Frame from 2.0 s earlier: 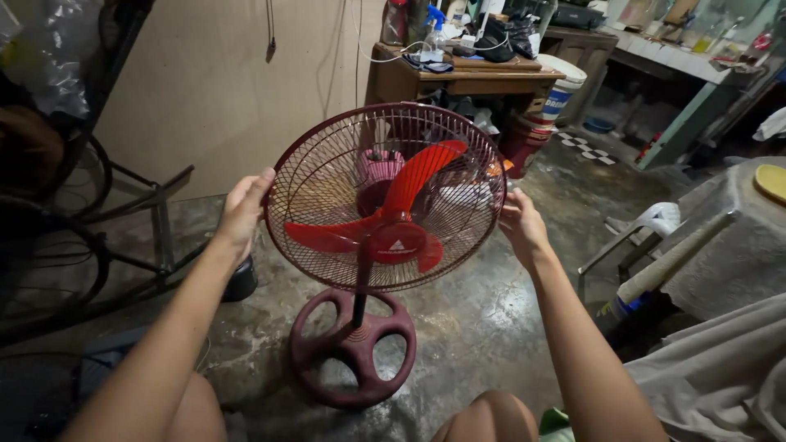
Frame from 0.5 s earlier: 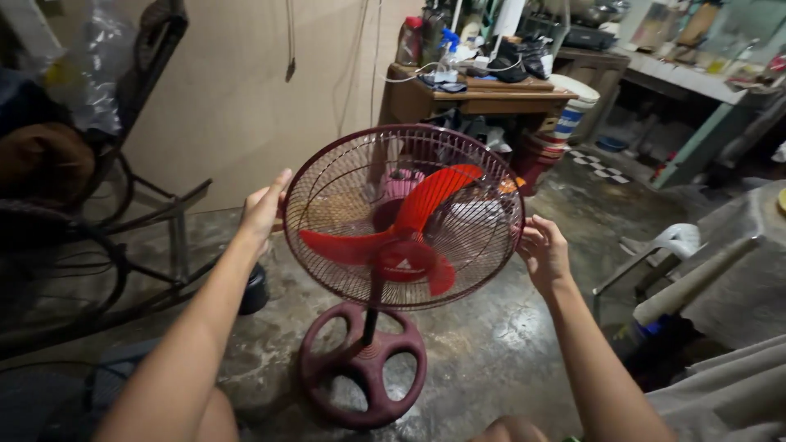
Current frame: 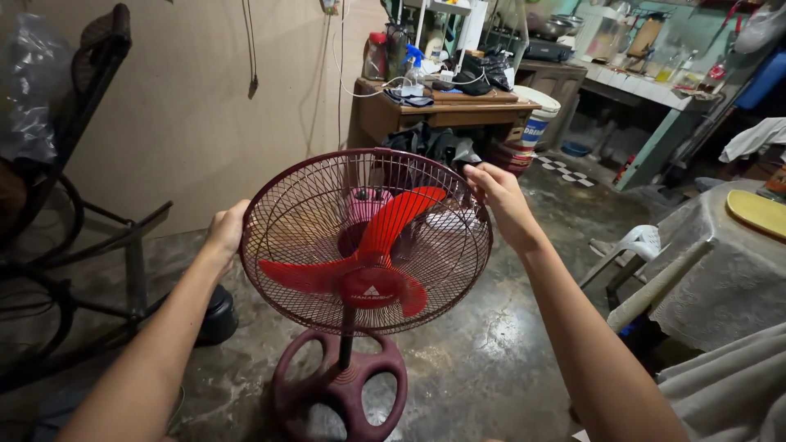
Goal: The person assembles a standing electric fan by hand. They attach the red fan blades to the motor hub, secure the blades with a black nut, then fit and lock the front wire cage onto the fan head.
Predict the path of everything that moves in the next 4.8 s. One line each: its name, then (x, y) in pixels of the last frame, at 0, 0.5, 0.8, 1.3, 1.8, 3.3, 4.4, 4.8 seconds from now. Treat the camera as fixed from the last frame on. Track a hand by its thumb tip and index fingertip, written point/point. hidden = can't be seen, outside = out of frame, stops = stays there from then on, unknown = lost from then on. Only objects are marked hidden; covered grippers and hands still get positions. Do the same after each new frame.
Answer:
maroon front wire cage with red badge: (368, 258) (375, 253) (363, 256) (361, 257) (360, 256) (381, 278) (385, 270) (305, 424)
left hand: (249, 202)/(261, 217) (249, 208)/(258, 216) (241, 207)/(250, 214) (234, 208)/(235, 225) (231, 208)/(232, 224) (280, 306)/(294, 302) (209, 243)/(218, 233) (152, 341)/(179, 338)
right hand: (470, 171)/(468, 183) (496, 213)/(483, 224) (492, 210)/(478, 210) (492, 213)/(477, 212) (499, 264)/(468, 264) (432, 317)/(420, 303) (444, 334)/(422, 337) (425, 380)/(400, 392)

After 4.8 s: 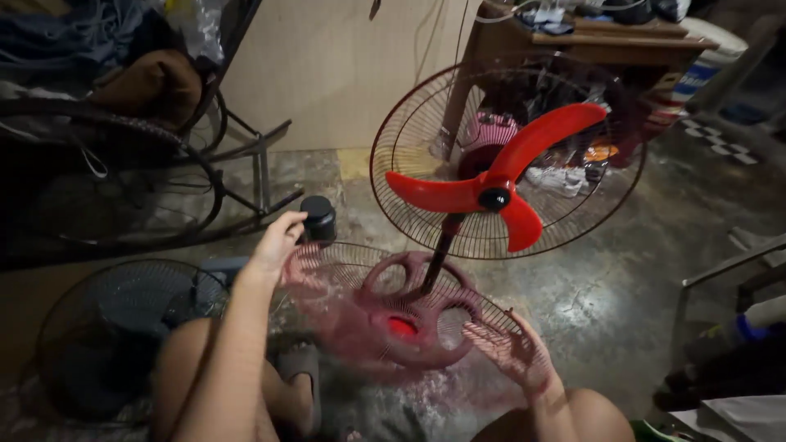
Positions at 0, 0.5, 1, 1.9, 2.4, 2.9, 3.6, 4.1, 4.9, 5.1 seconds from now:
maroon front wire cage with red badge: (403, 314) (382, 364) (396, 369) (391, 356) stops
red three-blade fan propeller: (494, 194) (494, 194) (494, 194) (494, 194) (494, 194) (494, 194) (494, 194) (494, 194) (479, 198) (476, 194)
black blade nut: (495, 199) (495, 199) (495, 199) (495, 199) (495, 199) (495, 199) (495, 199) (495, 199) (480, 202) (478, 198)
left hand: (297, 221)/(311, 227) (327, 321)/(316, 328) (339, 333)/(330, 340) (361, 286)/(361, 287) (377, 301)/(373, 283) (344, 303)/(336, 278) (372, 268)/(371, 243) (406, 234)/(400, 181) (411, 208)/(428, 176) (409, 208)/(427, 176)
right hand: (510, 314)/(483, 319) (466, 344)/(457, 350) (471, 348)/(464, 350) (451, 313)/(445, 317) (469, 308)/(450, 324) (430, 373)/(430, 361) (435, 351)/(438, 336) (498, 206)/(496, 225) (476, 202)/(473, 222) (473, 200)/(471, 219)

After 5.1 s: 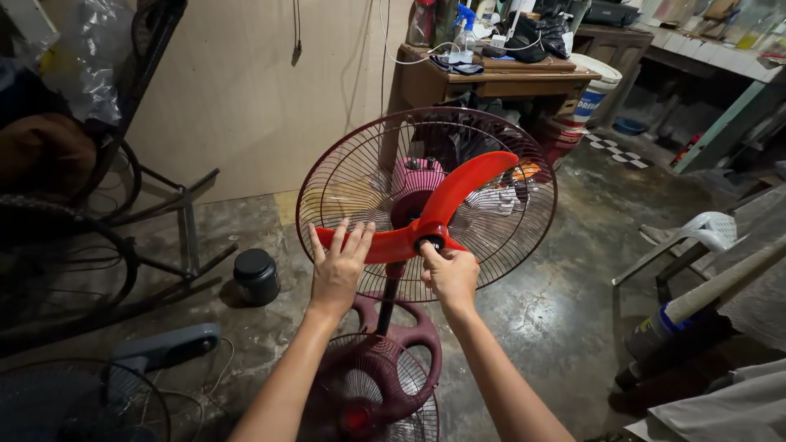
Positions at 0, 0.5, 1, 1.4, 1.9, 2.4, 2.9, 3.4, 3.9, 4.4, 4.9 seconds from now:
red three-blade fan propeller: (427, 237) (429, 239) (428, 236) (433, 237) (432, 239) (440, 235) (448, 233) (445, 232) (440, 235) (433, 240) (425, 245)
black blade nut: (430, 246) (430, 247) (430, 244) (435, 245) (434, 248) (443, 245) (455, 242) (449, 240) (442, 242) (435, 247) (426, 252)
left hand: (356, 259)/(371, 223) (361, 260)/(373, 223) (363, 261)/(372, 224) (366, 263)/(374, 225) (367, 262)/(374, 226) (378, 269)/(382, 234) (387, 269)/(393, 236) (384, 274)/(388, 237) (376, 272)/(383, 230) (369, 273)/(378, 230) (363, 270)/(370, 230)
right hand: (425, 243)/(425, 264) (414, 252)/(442, 262) (440, 241)/(442, 264) (423, 249)/(446, 261) (427, 244)/(434, 256) (456, 233)/(438, 254) (451, 236)/(455, 249) (447, 233)/(450, 250) (429, 255)/(448, 241) (424, 254)/(446, 249) (424, 257)/(441, 251)

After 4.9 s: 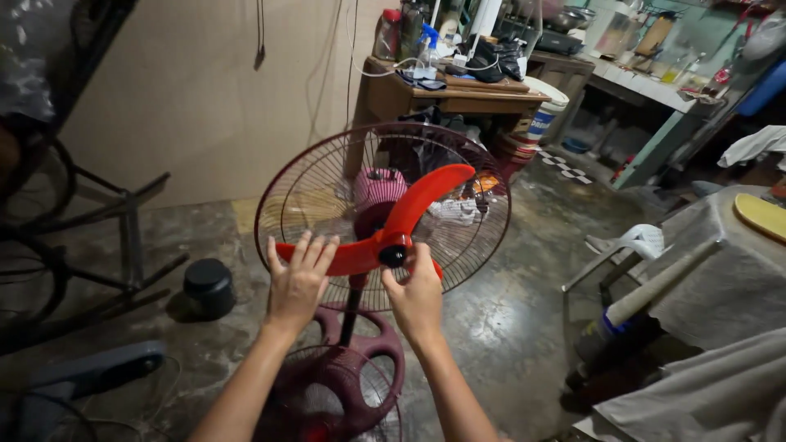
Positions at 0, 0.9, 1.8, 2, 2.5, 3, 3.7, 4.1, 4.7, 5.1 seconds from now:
right hand: (391, 260)/(407, 254) (396, 252)/(413, 259) (413, 248)/(399, 276) (402, 250)/(410, 265) (399, 250)/(409, 261) (399, 251)/(408, 263) (403, 250)/(401, 269) (395, 253)/(401, 267) (406, 249)/(393, 279) (391, 260)/(413, 255)

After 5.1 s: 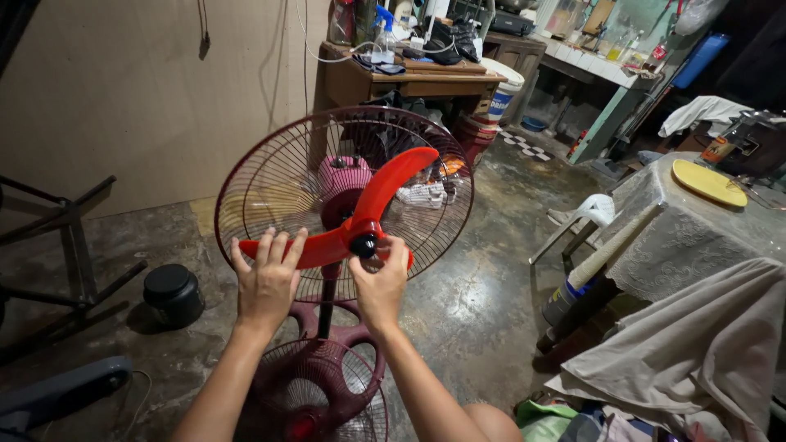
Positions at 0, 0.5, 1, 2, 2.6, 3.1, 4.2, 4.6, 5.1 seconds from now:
black blade nut: (364, 246) (364, 245) (366, 246) (368, 245) (368, 246) (370, 245) (370, 247) (367, 247) (377, 256)
right hand: (356, 252)/(378, 244) (369, 242)/(364, 260) (372, 239)/(358, 263) (386, 244)/(361, 261) (380, 241)/(362, 259) (384, 250)/(360, 260) (385, 246)/(359, 264) (355, 258)/(380, 248) (387, 249)/(369, 263)

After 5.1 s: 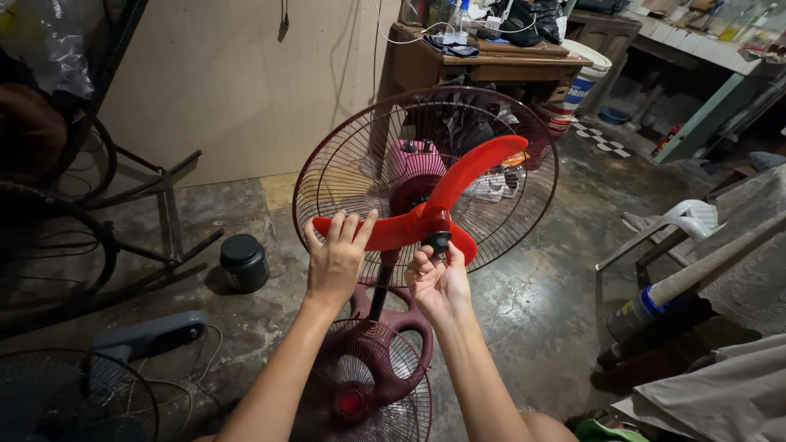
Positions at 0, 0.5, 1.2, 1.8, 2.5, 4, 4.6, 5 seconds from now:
red three-blade fan propeller: (435, 221) (432, 221) (428, 230) (400, 335) (358, 431) (366, 376) stops
black blade nut: (438, 244) (454, 311) (443, 346) (435, 373) hidden hidden hidden hidden
left hand: (361, 246)/(372, 210) (357, 247)/(368, 212) (361, 255)/(369, 220) (333, 349)/(352, 283) (321, 333)/(326, 303) (293, 375)/(287, 343) (352, 328)/(344, 309) (301, 237)/(266, 220)
right hand: (449, 238)/(430, 251) (460, 287)/(455, 289) (441, 243)/(441, 217) (410, 355)/(404, 357) (368, 419)/(374, 423) (386, 407)/(388, 387) (465, 299)/(465, 293) (425, 223)/(437, 224)

